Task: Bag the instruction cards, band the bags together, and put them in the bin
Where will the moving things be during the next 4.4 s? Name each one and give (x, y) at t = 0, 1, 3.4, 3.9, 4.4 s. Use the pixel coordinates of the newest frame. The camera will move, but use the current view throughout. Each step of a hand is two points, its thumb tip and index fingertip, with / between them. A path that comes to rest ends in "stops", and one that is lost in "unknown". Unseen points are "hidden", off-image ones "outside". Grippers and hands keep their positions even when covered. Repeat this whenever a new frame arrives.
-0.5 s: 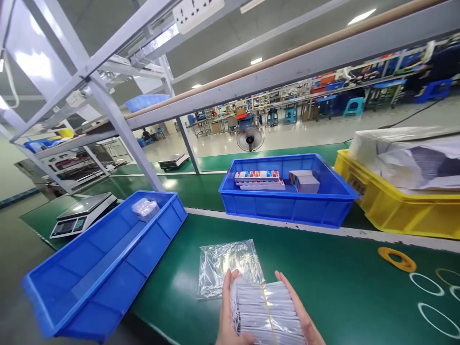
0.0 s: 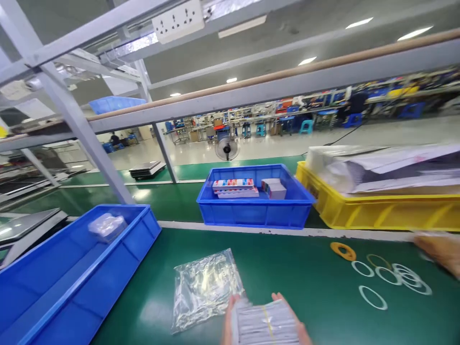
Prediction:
banded bundle of bagged cards: (266, 325) (262, 327) (63, 240) (72, 247) (72, 247)
large blue plastic bin: (72, 270) (72, 270) (72, 270) (72, 270) (19, 260)
right hand: (299, 323)/(272, 288) (229, 344)/(219, 284) (42, 249)/(86, 210) (84, 257)/(92, 251) (83, 256)/(98, 255)

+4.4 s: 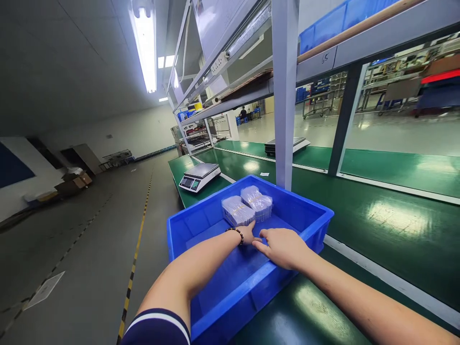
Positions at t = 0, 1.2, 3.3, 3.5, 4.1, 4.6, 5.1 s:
banded bundle of bagged cards: (237, 212) (237, 212) (237, 212) (237, 212) (280, 281) stops
large blue plastic bin: (248, 251) hidden hidden hidden outside stops

